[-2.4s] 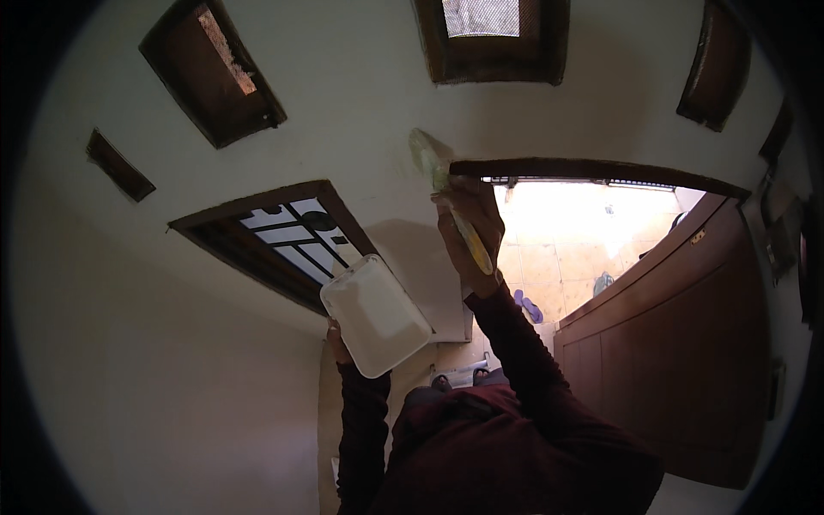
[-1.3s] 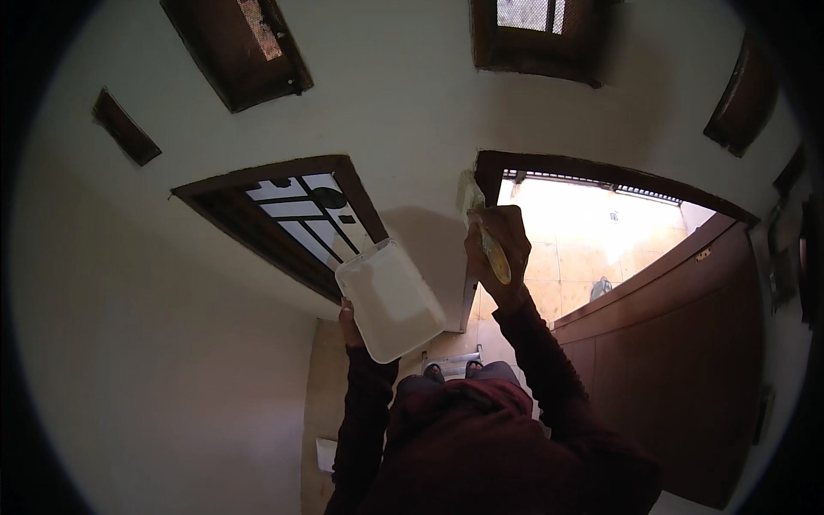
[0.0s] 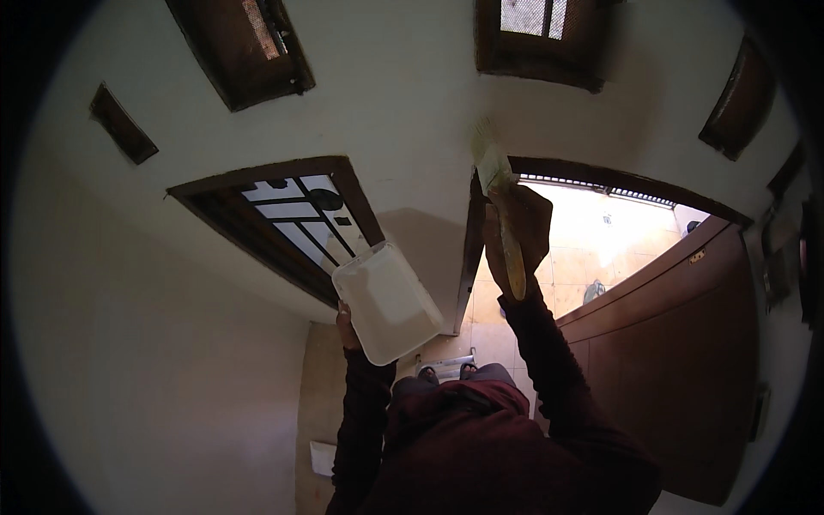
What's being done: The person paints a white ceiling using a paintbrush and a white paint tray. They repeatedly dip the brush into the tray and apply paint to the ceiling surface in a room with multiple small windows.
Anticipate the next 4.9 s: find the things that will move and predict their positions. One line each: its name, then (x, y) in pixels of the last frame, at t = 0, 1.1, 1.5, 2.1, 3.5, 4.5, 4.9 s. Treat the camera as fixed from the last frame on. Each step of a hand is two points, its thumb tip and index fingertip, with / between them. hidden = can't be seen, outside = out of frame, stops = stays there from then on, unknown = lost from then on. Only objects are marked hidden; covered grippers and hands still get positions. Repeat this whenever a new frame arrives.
paintbrush with yellow handle: (501, 206) (497, 173) (655, 182) (568, 223) (624, 277) (729, 233) (721, 238)
white plastic paint tray: (386, 303) (384, 299) (400, 295) (415, 294) (562, 277) (545, 278) (533, 280)
left hand: (337, 304)/(365, 275) (338, 298)/(371, 267) (351, 293)/(389, 260) (366, 285)/(400, 265) (542, 242)/(568, 241) (541, 259)/(543, 247) (534, 272)/(532, 250)
right hand: (488, 209)/(494, 192) (490, 177)/(503, 156) (646, 177)/(656, 171) (565, 225)/(572, 208) (643, 281)/(632, 273) (730, 232)/(732, 231) (723, 241)/(725, 240)

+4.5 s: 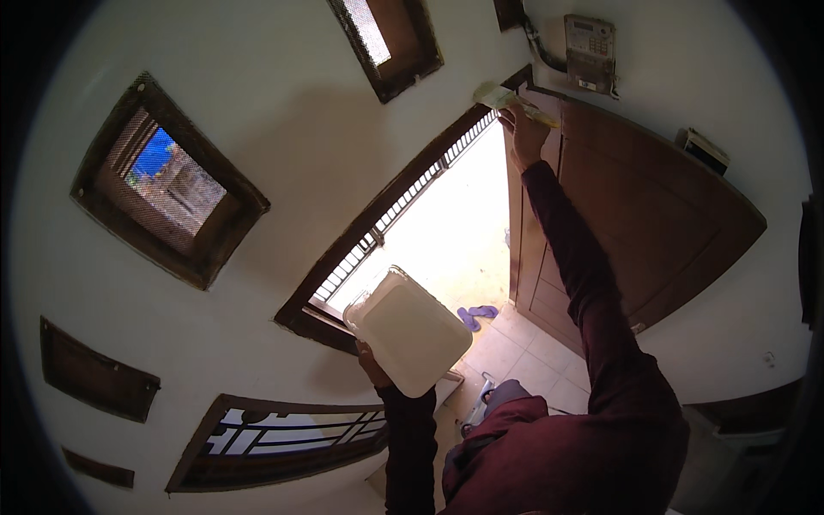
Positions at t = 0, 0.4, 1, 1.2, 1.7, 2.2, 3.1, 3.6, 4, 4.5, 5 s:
paintbrush with yellow handle: (514, 104) (510, 119) (518, 101) (506, 113) (538, 90) (497, 108) (515, 95) (446, 145) (479, 96) (447, 118) (404, 172)
white plastic paint tray: (408, 332) (407, 339) (408, 345) (409, 342) (407, 347) (410, 346) (415, 345) (421, 345) (418, 349) (414, 356) (414, 355)
left hand: (387, 329)/(386, 313) (395, 339)/(388, 319) (409, 338)/(398, 324) (419, 348)/(398, 327) (410, 352)/(388, 327) (379, 352)/(393, 332) (380, 349)/(400, 325) (372, 357)/(402, 328) (376, 360)/(399, 333) (374, 366)/(394, 339) (366, 368)/(389, 340)
right hand: (512, 104)/(515, 99) (513, 119)/(516, 114) (515, 99)/(517, 96) (506, 113)/(507, 110) (535, 92)/(538, 86) (494, 117)/(494, 106) (511, 101)/(512, 92) (443, 156)/(440, 140) (480, 101)/(478, 95) (445, 130)/(445, 117) (403, 173)/(396, 161)

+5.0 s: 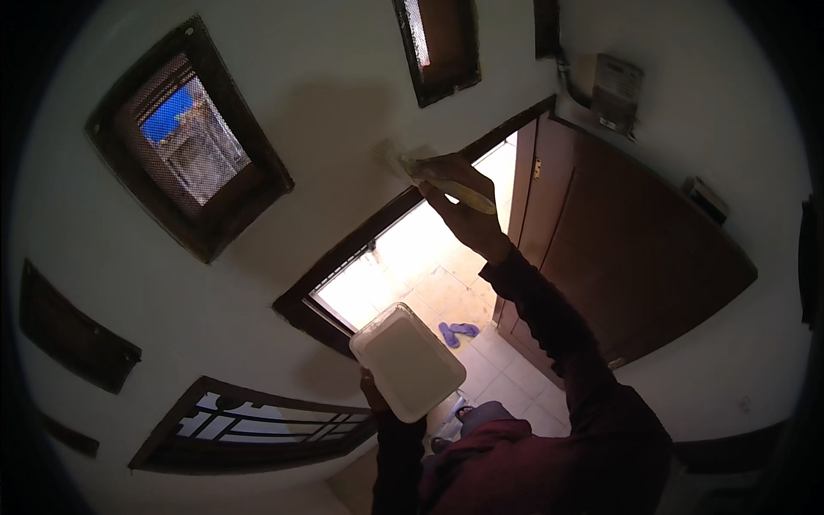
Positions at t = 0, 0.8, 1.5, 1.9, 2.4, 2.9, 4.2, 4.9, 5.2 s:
paintbrush with yellow handle: (433, 178) (519, 119) (389, 272) (293, 394) (292, 444) (304, 444) (310, 514) outside (324, 513)
white plastic paint tray: (407, 362) (400, 367) (391, 378) (340, 417) (318, 455) (325, 463) outside outside outside
left hand: (357, 369)/(383, 344) (371, 372)/(384, 350) (349, 393)/(372, 358) (304, 438)/(314, 396) (291, 479)/(289, 432) (295, 490)/(293, 449) outside outside outside
right hand: (431, 179)/(427, 165) (510, 126)/(514, 118) (399, 286)/(392, 266) (318, 400)/(295, 402) (316, 440)/(293, 449) (291, 397)/(265, 409) (237, 412)/(231, 409) (234, 404)/(239, 401) (236, 402)/(237, 402)

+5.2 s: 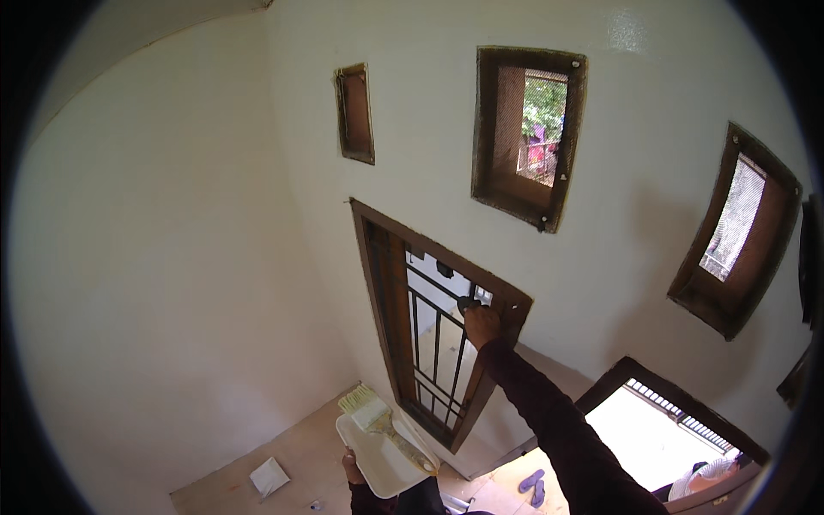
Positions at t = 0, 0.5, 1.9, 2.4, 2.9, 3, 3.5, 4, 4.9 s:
right hand: (471, 315)/(470, 316) (464, 312)/(466, 315) (469, 323)/(481, 325) (467, 330)/(477, 329) (464, 334)/(474, 329) (468, 331)/(475, 327) (470, 325)/(477, 320) (469, 325)/(476, 318) unknown

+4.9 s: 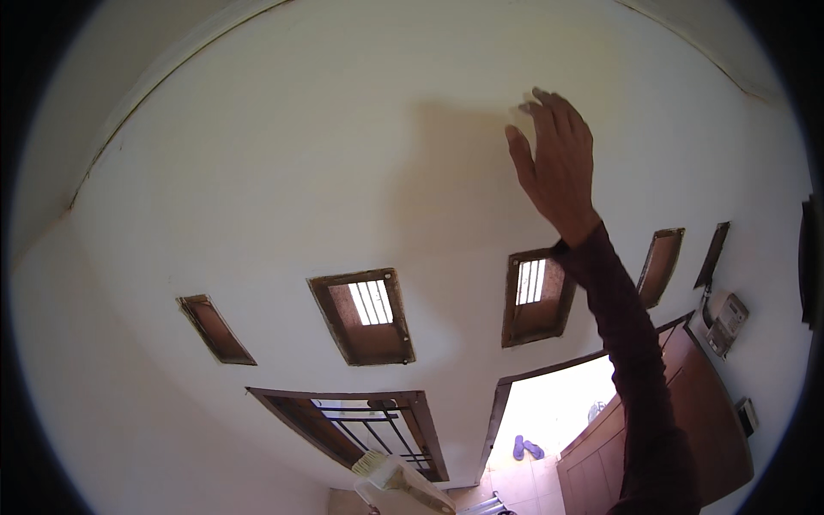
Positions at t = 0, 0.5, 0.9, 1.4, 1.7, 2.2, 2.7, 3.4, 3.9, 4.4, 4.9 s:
paintbrush with yellow handle: hidden hidden (491, 441) (506, 435) (514, 436) (542, 413) (559, 289) (538, 323) (529, 350) (614, 164) (632, 114)
white plastic paint tray: hidden hidden (478, 465) (494, 460) (504, 459) (517, 441) (521, 398) (507, 397) (491, 405) (484, 424) (469, 451)
right hand: (512, 137)/(525, 117) (538, 238)/(526, 209) (517, 470)/(484, 481) (531, 461)/(518, 461) (538, 457)/(528, 459) (550, 420)/(545, 412) (556, 296)/(556, 280) (554, 296)/(545, 307) (551, 333)/(535, 342) (631, 169)/(614, 162) (624, 109)/(623, 107)

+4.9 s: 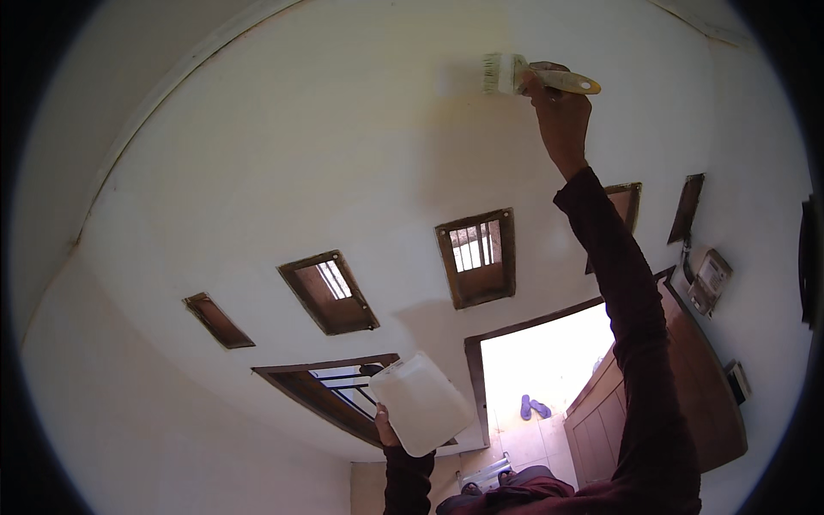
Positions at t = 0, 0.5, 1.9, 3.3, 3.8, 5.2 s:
paintbrush with yellow handle: (536, 77) (513, 90) (504, 119) (443, 99) (579, 74) (426, 88)
white plastic paint tray: (421, 404) (416, 416) (413, 419) (411, 422) (421, 411) (421, 412)
left hand: (374, 405)/(398, 380) (370, 420)/(397, 392) (371, 424)/(391, 400) (369, 427)/(390, 400) (381, 410)/(406, 386) (383, 415)/(406, 388)
right hand: (522, 75)/(528, 72) (502, 87)/(509, 80) (494, 125)/(495, 109) (432, 104)/(437, 93) (565, 75)/(572, 66) (427, 98)/(426, 80)

